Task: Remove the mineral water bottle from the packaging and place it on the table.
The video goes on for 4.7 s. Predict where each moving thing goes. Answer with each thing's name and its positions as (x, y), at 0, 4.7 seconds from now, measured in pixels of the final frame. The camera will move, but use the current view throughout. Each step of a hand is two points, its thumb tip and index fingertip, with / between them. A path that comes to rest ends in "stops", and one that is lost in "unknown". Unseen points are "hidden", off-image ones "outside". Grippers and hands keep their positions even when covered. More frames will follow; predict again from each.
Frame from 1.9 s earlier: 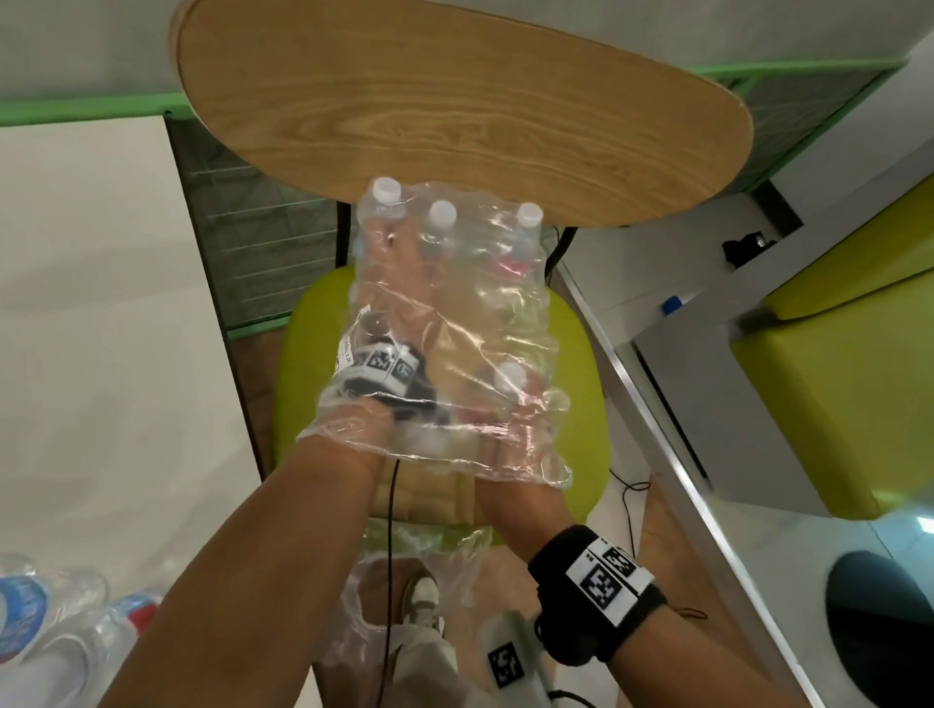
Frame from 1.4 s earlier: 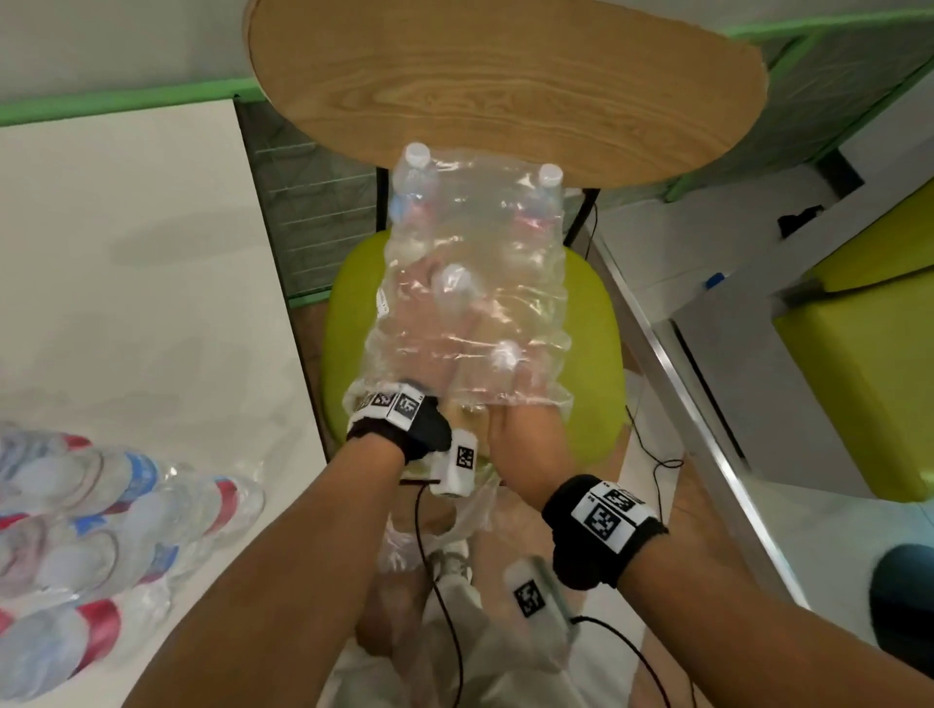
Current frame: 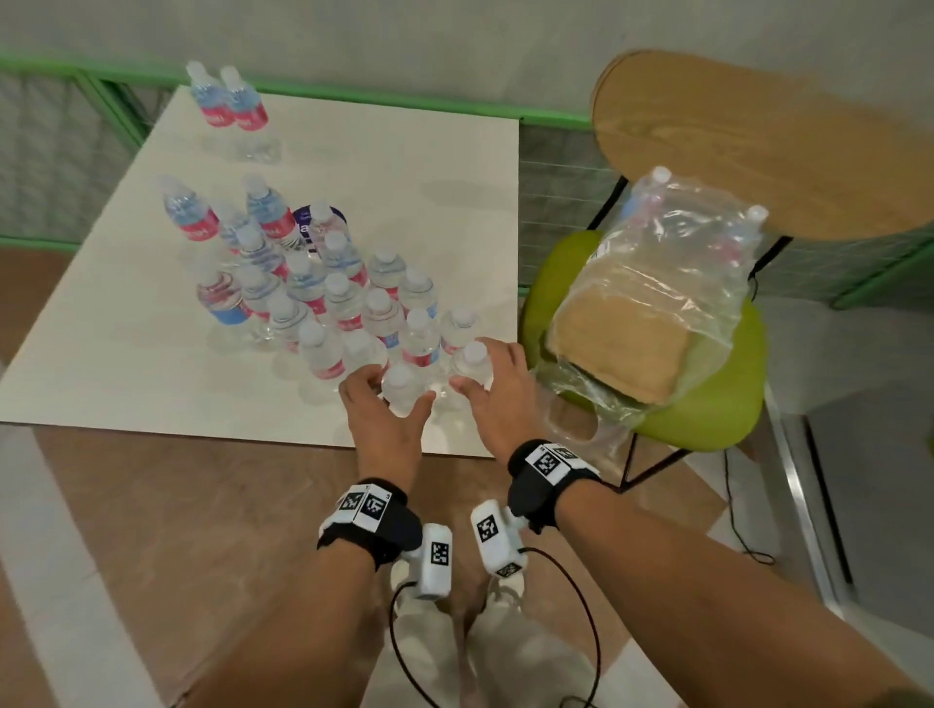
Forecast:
clear plastic packaging wrap: (657, 292) (627, 289)
small water bottle: (644, 204) (601, 364)
small water bottle: (737, 241) (708, 232)
left hand: (431, 393)/(381, 369) (627, 366)/(621, 338)
right hand: (459, 380)/(477, 343) (662, 286)/(669, 286)

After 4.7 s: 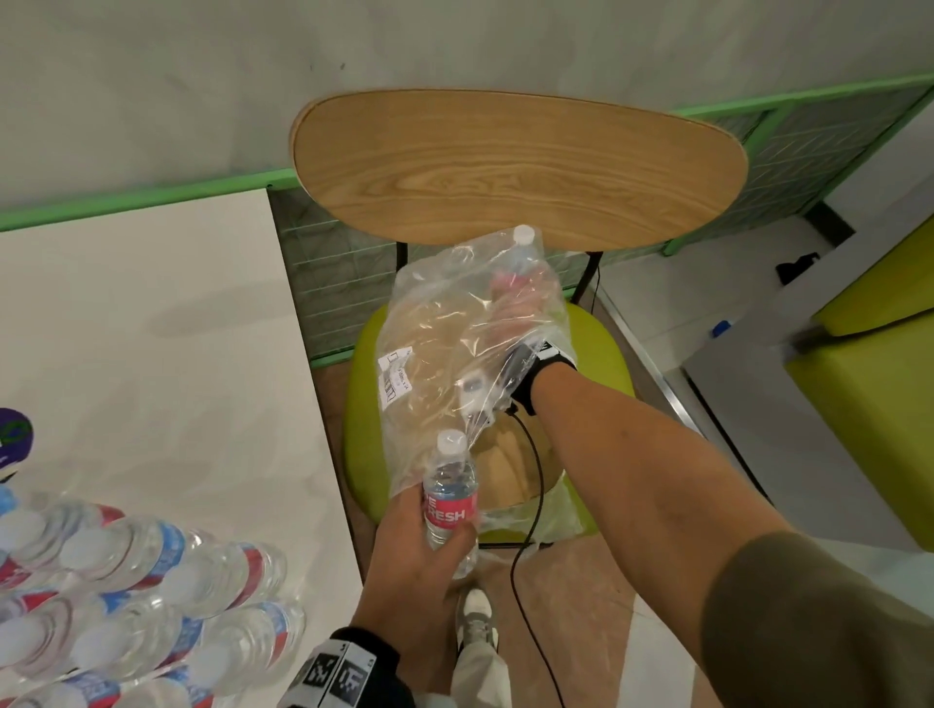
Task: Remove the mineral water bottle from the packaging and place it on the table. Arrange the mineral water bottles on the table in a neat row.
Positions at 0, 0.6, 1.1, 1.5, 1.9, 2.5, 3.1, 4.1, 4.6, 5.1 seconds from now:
clear plastic packaging wrap: (460, 358) (477, 337) (511, 313) stops
small water bottle: (450, 499) (429, 488) (359, 622) outside outside outside outside stops
small water bottle: (515, 273) (504, 344) (473, 508) (231, 595) outside outside outside outside stops
left hand: (472, 520)/(452, 480) (456, 516)/(435, 468) (392, 688)/(349, 608) outside outside outside outside outside outside outside
right hand: (491, 350)/(501, 342) (540, 449)/(522, 415) (445, 523)/(476, 491) (170, 669)/(237, 553) outside outside outside outside outside outside

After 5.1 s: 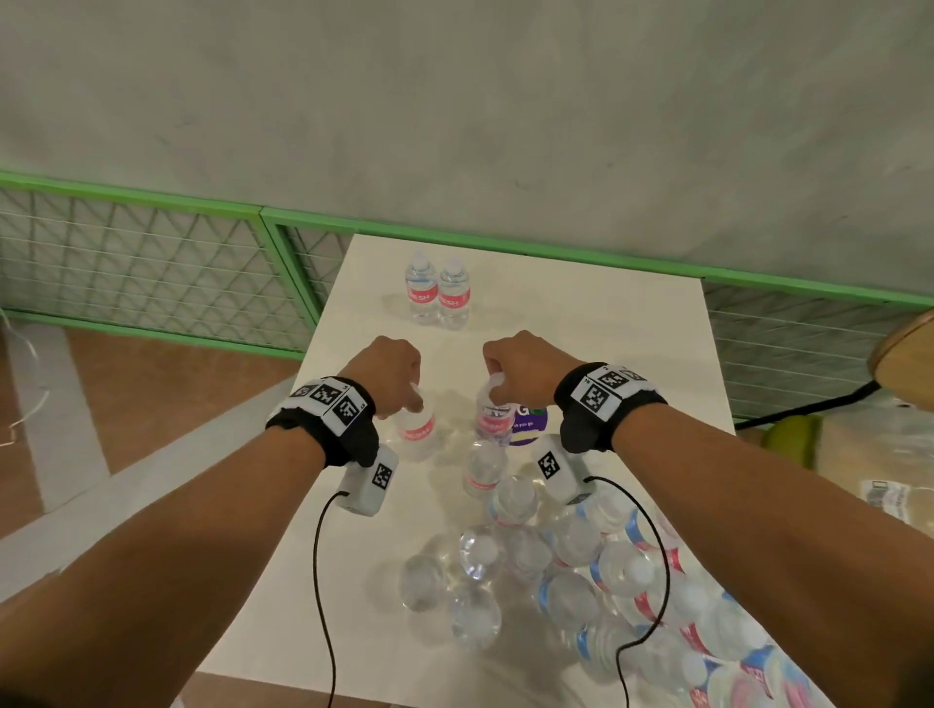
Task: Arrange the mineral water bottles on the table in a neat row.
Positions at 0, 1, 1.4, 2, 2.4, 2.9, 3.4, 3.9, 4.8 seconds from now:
small water bottle: (416, 425) (415, 315) stops
small water bottle: (495, 413) (449, 320) stops
small water bottle: (485, 466) (485, 466) (485, 466) (485, 466) (485, 466) (484, 467) (489, 414) (493, 305) (486, 295)
small water bottle: (568, 464) (568, 464) (568, 464) (568, 464) (568, 464) (575, 471) (573, 427) (546, 313) (520, 301)
left hand: (415, 409)/(407, 392) (412, 295)/(410, 283) (418, 292)/(415, 275) (441, 285)/(425, 271) (500, 447)/(495, 424) (495, 466)/(499, 440) (500, 390)/(498, 379) (500, 282)/(499, 273) (490, 277)/(491, 266)
right hand: (497, 392)/(503, 378) (450, 297)/(456, 283) (444, 296)/(453, 283) (476, 299)/(489, 284) (561, 431)/(571, 419) (586, 465)/(591, 441) (586, 412)/(591, 396) (552, 294)/(557, 282) (529, 277)/(533, 268)

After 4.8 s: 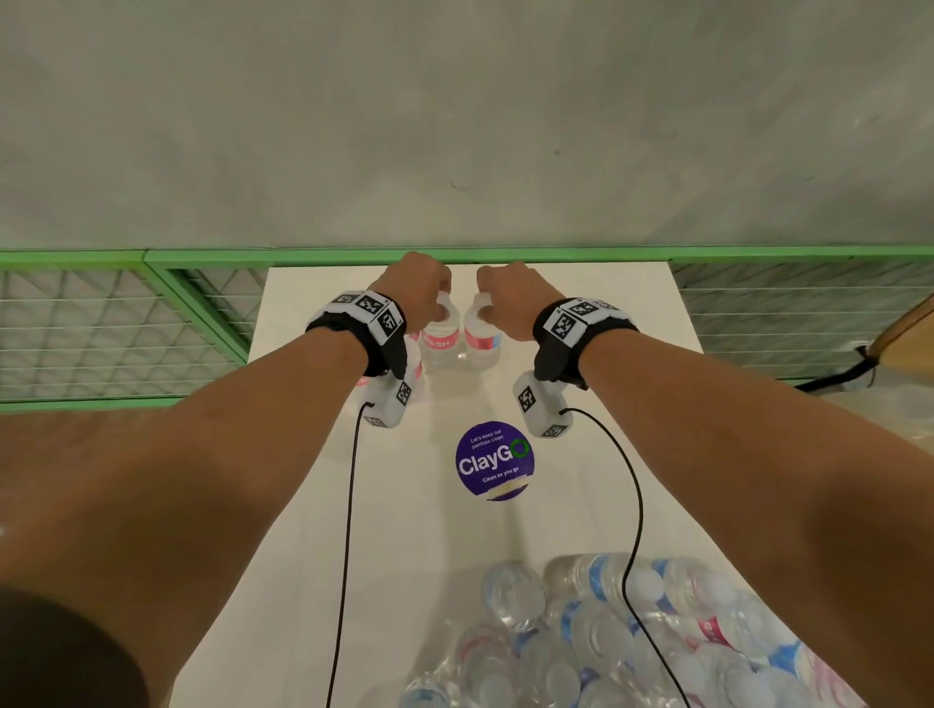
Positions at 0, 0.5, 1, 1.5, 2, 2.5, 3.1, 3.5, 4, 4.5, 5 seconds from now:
small water bottle: (514, 596) (514, 596) (514, 596) (514, 596) (514, 596) (514, 596) (517, 602) (515, 553) (527, 348) (532, 332) (523, 331)
small water bottle: (616, 580) (616, 580) (616, 580) (616, 580) (616, 580) (616, 580) (625, 583) (625, 547) (604, 361) (577, 333) (563, 332)
left hand: (441, 312)/(440, 299) (440, 307)/(439, 294) (441, 307)/(441, 294) (446, 311)/(443, 285) (501, 334)/(486, 304) (550, 608)/(533, 556) (532, 629)/(540, 607) (526, 556)/(526, 540) (536, 326)/(534, 310) (535, 313)/(537, 306) (526, 310)/(534, 297)
right hand: (488, 307)/(490, 294) (481, 303)/(482, 289) (486, 305)/(478, 292) (488, 305)/(487, 279) (541, 332)/(552, 327) (629, 593)/(634, 567) (650, 603)/(653, 575) (656, 555)/(661, 531) (624, 341)/(633, 322) (590, 310)/(596, 293) (571, 307)/(577, 290)

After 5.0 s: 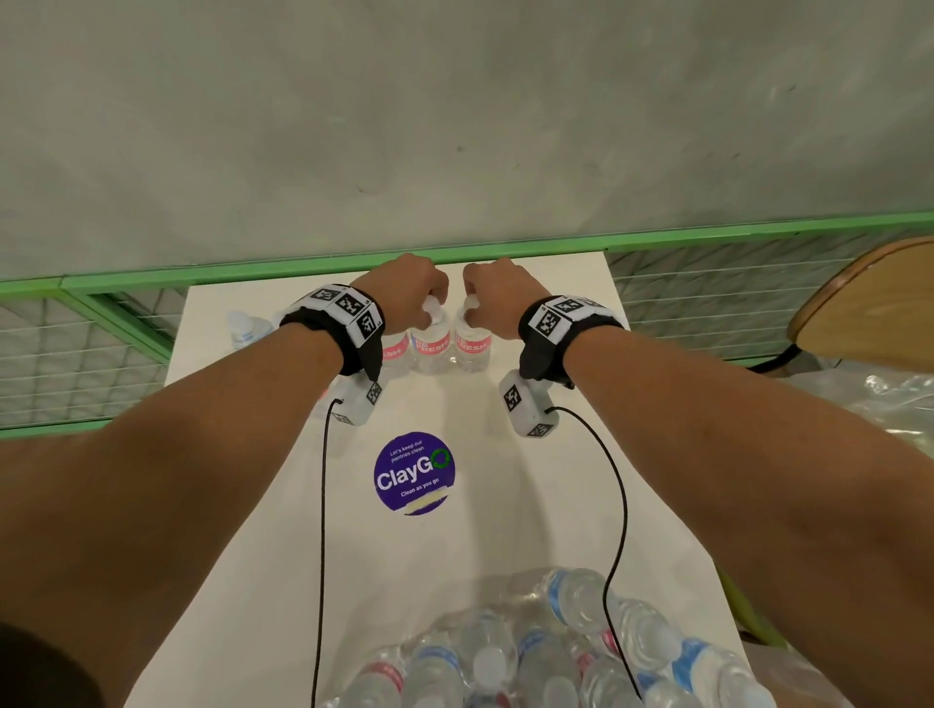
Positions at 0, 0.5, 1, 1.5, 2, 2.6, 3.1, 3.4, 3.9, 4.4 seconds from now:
small water bottle: (486, 652) (486, 652) (486, 652) (486, 652) (486, 652) (486, 652) (489, 665) (483, 657) (486, 583) (504, 371)
small water bottle: (575, 597) (575, 597) (575, 597) (575, 597) (575, 597) (575, 597) (580, 605) (579, 611) (564, 547) (568, 374)
left hand: (424, 320)/(434, 304) (429, 318)/(433, 302) (430, 318)/(434, 303) (446, 310)/(437, 272) (482, 428)/(464, 413) (511, 688)/(504, 633) outside/(505, 668) (493, 683)/(493, 655) (488, 584)/(492, 571) (512, 351)/(512, 334)
right hand: (470, 313)/(478, 294) (472, 313)/(477, 296) (467, 313)/(478, 297) (469, 314)/(488, 282) (522, 400)/(536, 389) (608, 627)/(600, 588) (609, 633)/(601, 595) (607, 639)/(602, 599) (584, 557)/(583, 521) (583, 360)/(587, 337)

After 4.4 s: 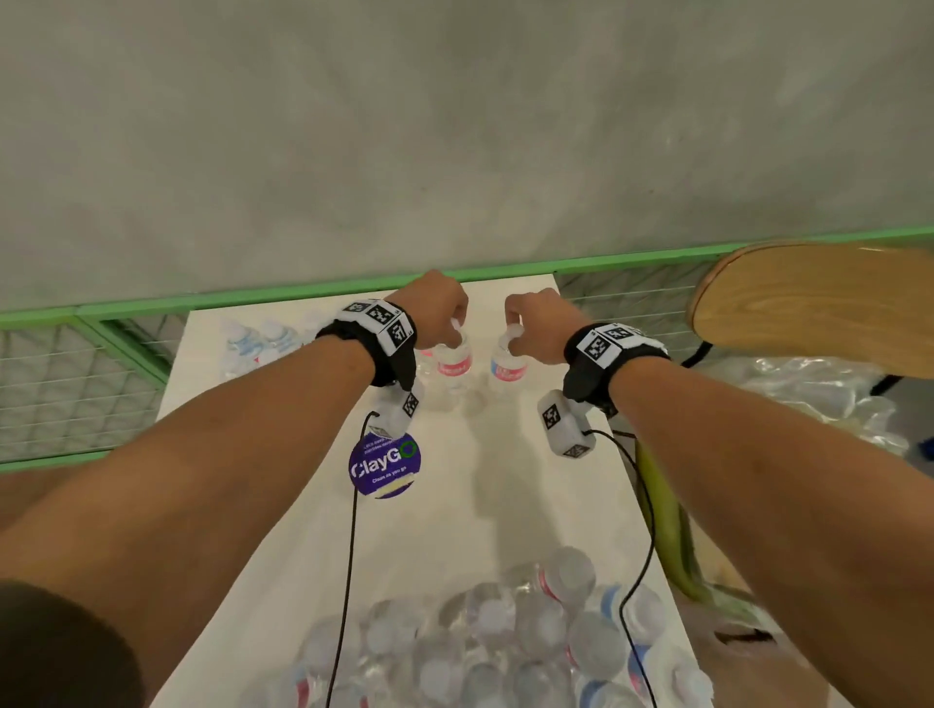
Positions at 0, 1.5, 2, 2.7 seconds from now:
small water bottle: (452, 359) (468, 335) stops
small water bottle: (508, 362) (502, 331) stops
left hand: (454, 338)/(455, 326) (471, 316)/(470, 303) (480, 304)/(469, 275) (504, 513)/(493, 490)
right hand: (514, 345)/(517, 327) (508, 312)/(508, 298) (505, 306)/(515, 278) (512, 483)/(524, 476)

